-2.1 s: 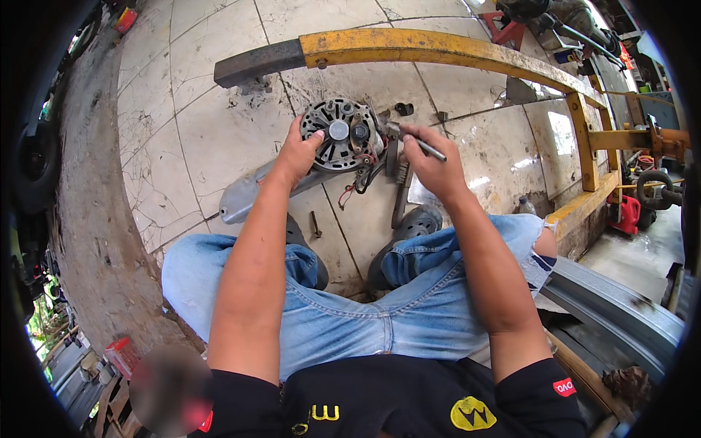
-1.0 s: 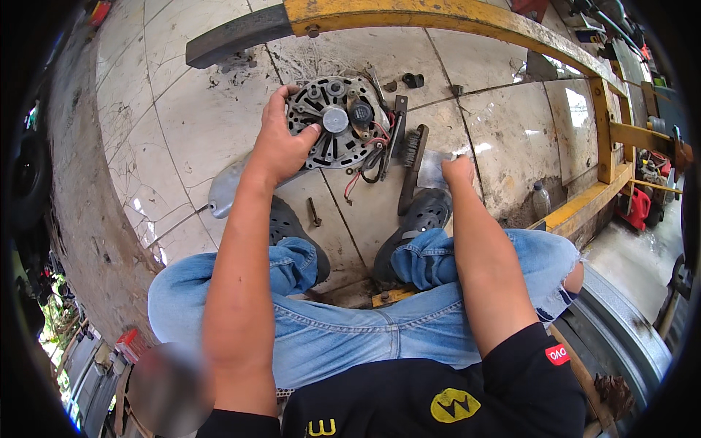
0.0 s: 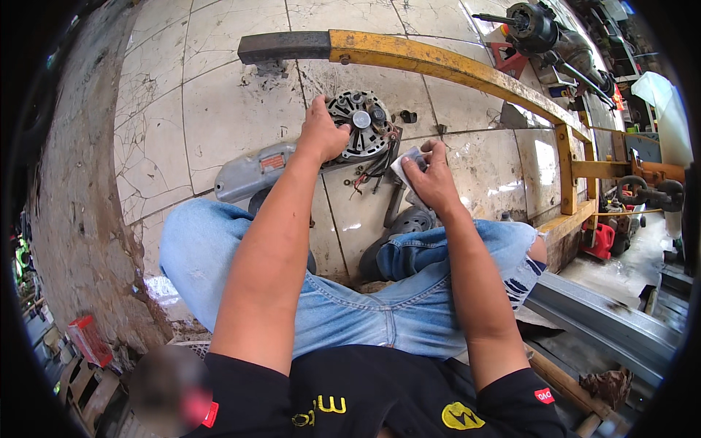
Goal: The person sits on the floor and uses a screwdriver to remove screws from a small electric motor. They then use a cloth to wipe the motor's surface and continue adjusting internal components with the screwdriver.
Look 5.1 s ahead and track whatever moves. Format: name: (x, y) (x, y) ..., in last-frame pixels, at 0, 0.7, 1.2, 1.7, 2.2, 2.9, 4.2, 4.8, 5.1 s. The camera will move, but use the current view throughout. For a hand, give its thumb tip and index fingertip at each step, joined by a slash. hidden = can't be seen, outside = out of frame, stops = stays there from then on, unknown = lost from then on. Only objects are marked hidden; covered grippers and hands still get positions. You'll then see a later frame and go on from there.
reddish-brown sandpaper with pale backing: (409, 166) (399, 150) (389, 148) (389, 147) (387, 147) (405, 153) (384, 144) (388, 146) (391, 148)
right hand: (402, 159)/(422, 148) (392, 159)/(391, 142) (382, 155)/(386, 145) (382, 142)/(380, 139) (380, 141)/(379, 138) (398, 147)/(399, 144) (379, 146)/(376, 141) (384, 150)/(380, 143) (389, 152)/(384, 148)

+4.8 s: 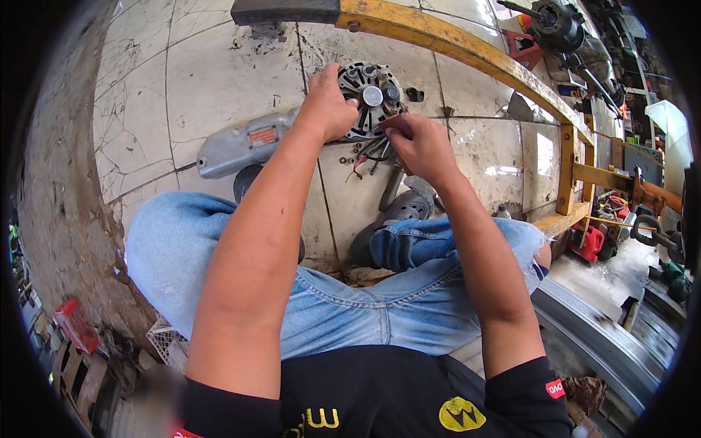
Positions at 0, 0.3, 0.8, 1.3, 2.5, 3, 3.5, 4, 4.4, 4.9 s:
reddish-brown sandpaper with pale backing: (395, 128) (399, 130) (398, 135) (393, 134) (413, 136) (399, 132) (391, 126) (398, 137) stops
right hand: (391, 132)/(386, 124) (396, 135)/(391, 130) (393, 138)/(389, 131) (388, 123)/(390, 120) (408, 125)/(407, 119) (396, 136)/(393, 130) (387, 129)/(384, 122) (392, 138)/(390, 132) stops

